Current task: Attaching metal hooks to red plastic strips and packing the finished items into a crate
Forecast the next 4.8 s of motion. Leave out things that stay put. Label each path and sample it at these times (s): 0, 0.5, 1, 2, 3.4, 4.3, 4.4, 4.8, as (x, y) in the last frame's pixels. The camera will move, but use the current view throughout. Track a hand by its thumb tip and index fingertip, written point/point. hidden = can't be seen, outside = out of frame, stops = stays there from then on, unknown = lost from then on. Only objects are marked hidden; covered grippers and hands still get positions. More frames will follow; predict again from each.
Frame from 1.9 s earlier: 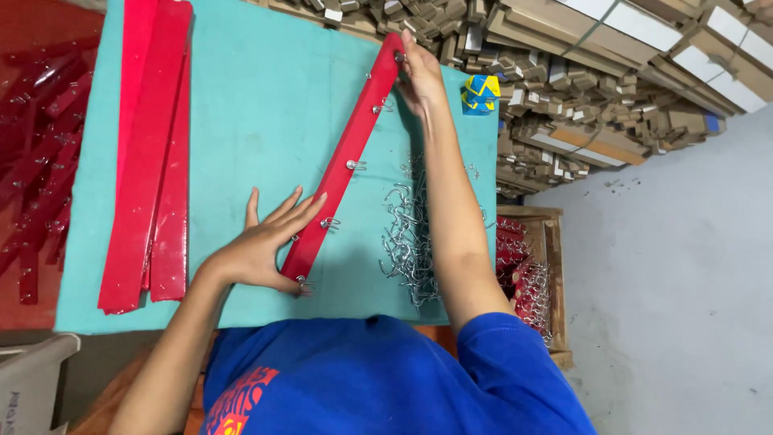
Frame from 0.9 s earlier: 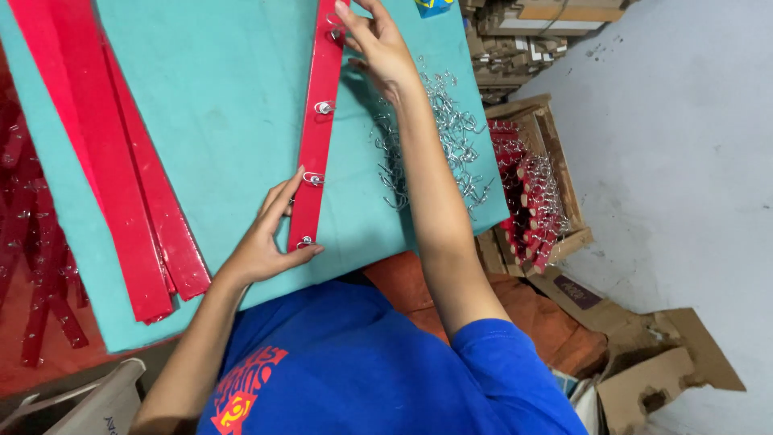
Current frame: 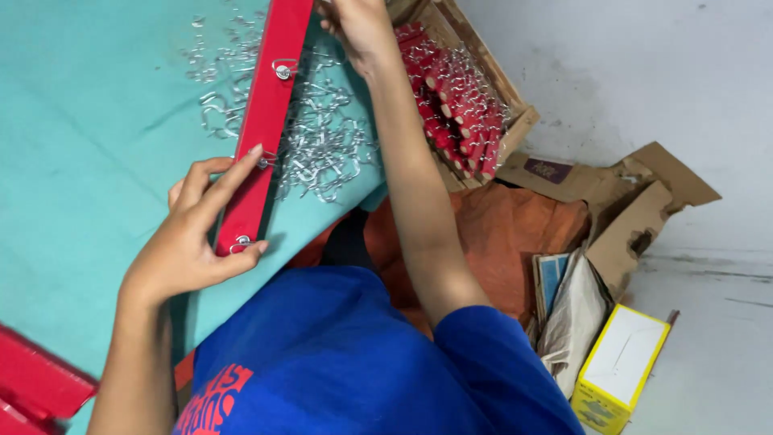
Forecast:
red strip with metal hooks: (275, 66) outside (454, 17) (435, 43) hidden hidden hidden hidden
left hand: (265, 249)/(254, 155) (439, 88)/(469, 17) (442, 56)/(445, 27) (438, 46)/(418, 38) outside (6, 269)/outside (37, 244)/outside (93, 228)/(51, 203)
right hand: outside outside (446, 73)/(437, 65) (432, 67)/(424, 81) (162, 190)/(162, 198) (144, 193)/(142, 202) (144, 186)/(143, 195) (128, 209)/(128, 207)

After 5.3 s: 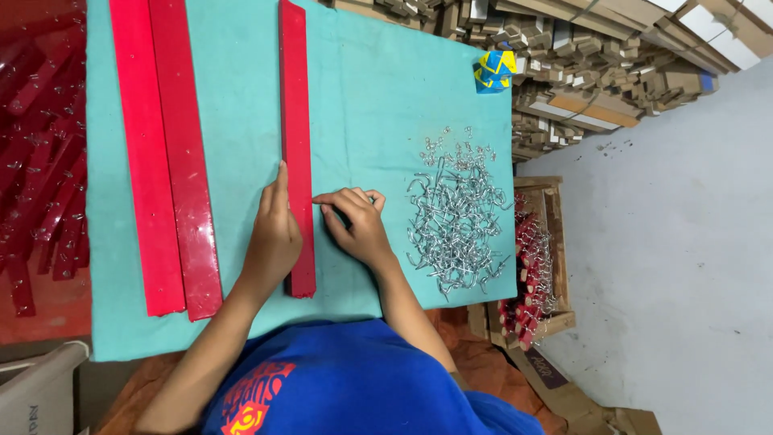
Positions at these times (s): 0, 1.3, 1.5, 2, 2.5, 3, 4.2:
plain red strip: (297, 147) (329, 143) (328, 149) (320, 166) (330, 152) (327, 156) (324, 157)
small metal screw eye: hidden hidden hidden hidden hidden (418, 130) (320, 53)
left hand: (282, 209)/(283, 163) (304, 215)/(304, 173) (309, 217)/(314, 180) (330, 223)/(327, 179) (344, 219)/(346, 175) (335, 216)/(344, 173) (333, 218)/(339, 178)
right hand: (321, 208)/(314, 202) (355, 186)/(344, 163) (324, 202)/(343, 162) (357, 186)/(361, 159) (424, 145)/(428, 141) (421, 131)/(427, 130) (322, 51)/(331, 58)

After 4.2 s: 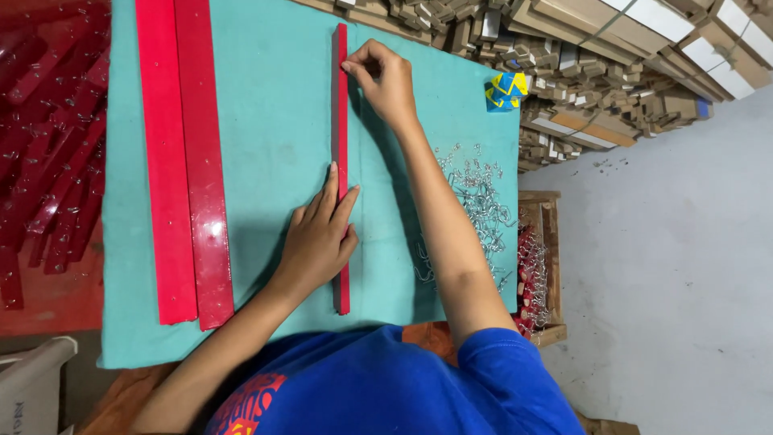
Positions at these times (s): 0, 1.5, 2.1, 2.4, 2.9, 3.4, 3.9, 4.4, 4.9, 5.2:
right hand: (345, 62)/(353, 70) (349, 73)/(343, 65) (338, 73)/(345, 54) (338, 71)/(351, 75) (342, 60)/(353, 76) (339, 69)/(348, 74) (353, 75)/(343, 56) (339, 70)/(362, 79) (346, 80)/(345, 73) (349, 72)/(363, 89)

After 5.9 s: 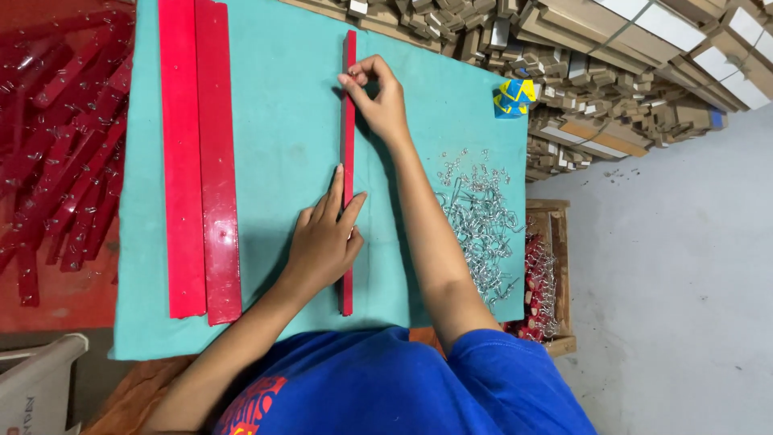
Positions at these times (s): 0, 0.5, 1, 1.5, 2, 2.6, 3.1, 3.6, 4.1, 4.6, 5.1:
plain red strip: (348, 172) (350, 172) (349, 173) (350, 174) (345, 173) (346, 172) (359, 149) (366, 154) stops
small metal screw eye: (349, 75) (353, 75) (353, 75) (350, 76) (348, 71) (350, 73) (375, 51) hidden hidden hidden hidden
small metal screw eye: hidden hidden hidden hidden hidden hidden hidden (462, 149) (432, 170) (354, 225) (356, 223)
left hand: (351, 228)/(362, 194) (353, 228)/(364, 194) (353, 229)/(364, 195) (354, 228)/(366, 196) (349, 227)/(360, 195) (350, 229)/(364, 196) (359, 203)/(370, 168) (369, 261)/(355, 195) (366, 284)/(348, 218) stops
right hand: (342, 77)/(352, 76) (353, 72)/(362, 88) (353, 76)/(363, 91) (349, 75)/(355, 77) (349, 72)/(346, 65) (350, 80)/(348, 67) (456, 150)/(456, 145) (464, 155)/(463, 149) (434, 171)/(433, 166) (357, 229)/(361, 220) (356, 226)/(360, 223)

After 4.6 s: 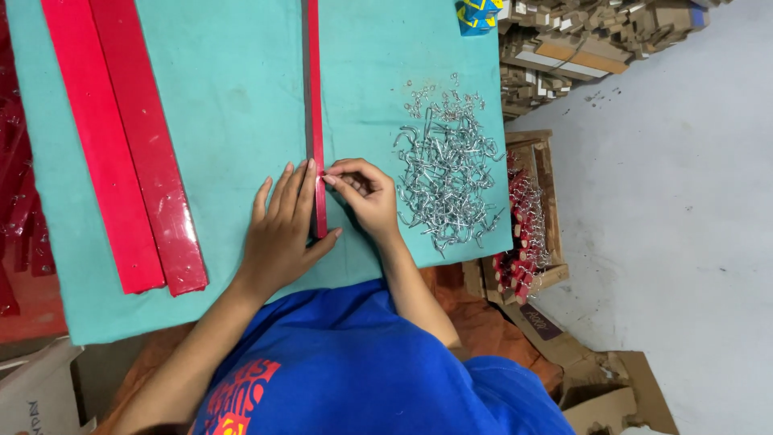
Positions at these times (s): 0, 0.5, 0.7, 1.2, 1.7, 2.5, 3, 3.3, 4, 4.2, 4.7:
right hand: (327, 179)/(330, 169) (325, 175)/(328, 171) (325, 176)/(330, 172) (326, 176)/(331, 175) (320, 173)/(325, 184) (322, 177)/(319, 174) (322, 171)/(330, 183) (322, 183)/(317, 168) (322, 172)/(326, 184) (316, 189)/(318, 153) (320, 176)/(328, 180)

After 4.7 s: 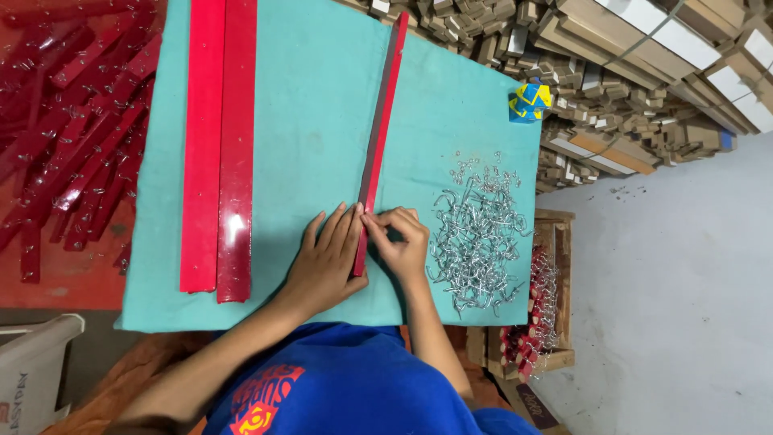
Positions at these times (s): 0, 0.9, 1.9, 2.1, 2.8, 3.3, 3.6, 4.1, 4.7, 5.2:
plain red strip: (380, 141) (379, 142) (381, 139) (381, 139) (381, 139) (378, 146) (387, 149) (528, 211) (658, 342) (696, 387)
small metal screw eye: (401, 51) (401, 50) (401, 48) (401, 49) (403, 49) (405, 51) (433, 56) (592, 201) (728, 324) hidden
small metal screw eye: (366, 215) (367, 217) (367, 216) (367, 216) (368, 218) (367, 219) (368, 211) (498, 268) (617, 366) (659, 395)
left hand: (362, 267)/(365, 210) (362, 268)/(365, 209) (361, 267)/(365, 210) (362, 265)/(365, 210) (360, 266)/(365, 208) (349, 269)/(355, 213) (347, 262)/(352, 213) (454, 300)/(477, 259) (569, 380)/(610, 361) (600, 393)/(642, 385)
right hand: (362, 218)/(368, 223) (365, 217)/(373, 228) (362, 223)/(368, 215) (374, 221)/(367, 214) (371, 221)/(370, 217) (367, 223)/(366, 216) (366, 218)/(373, 220) (497, 279)/(498, 268) (611, 366)/(616, 374) (657, 396)/(659, 394)

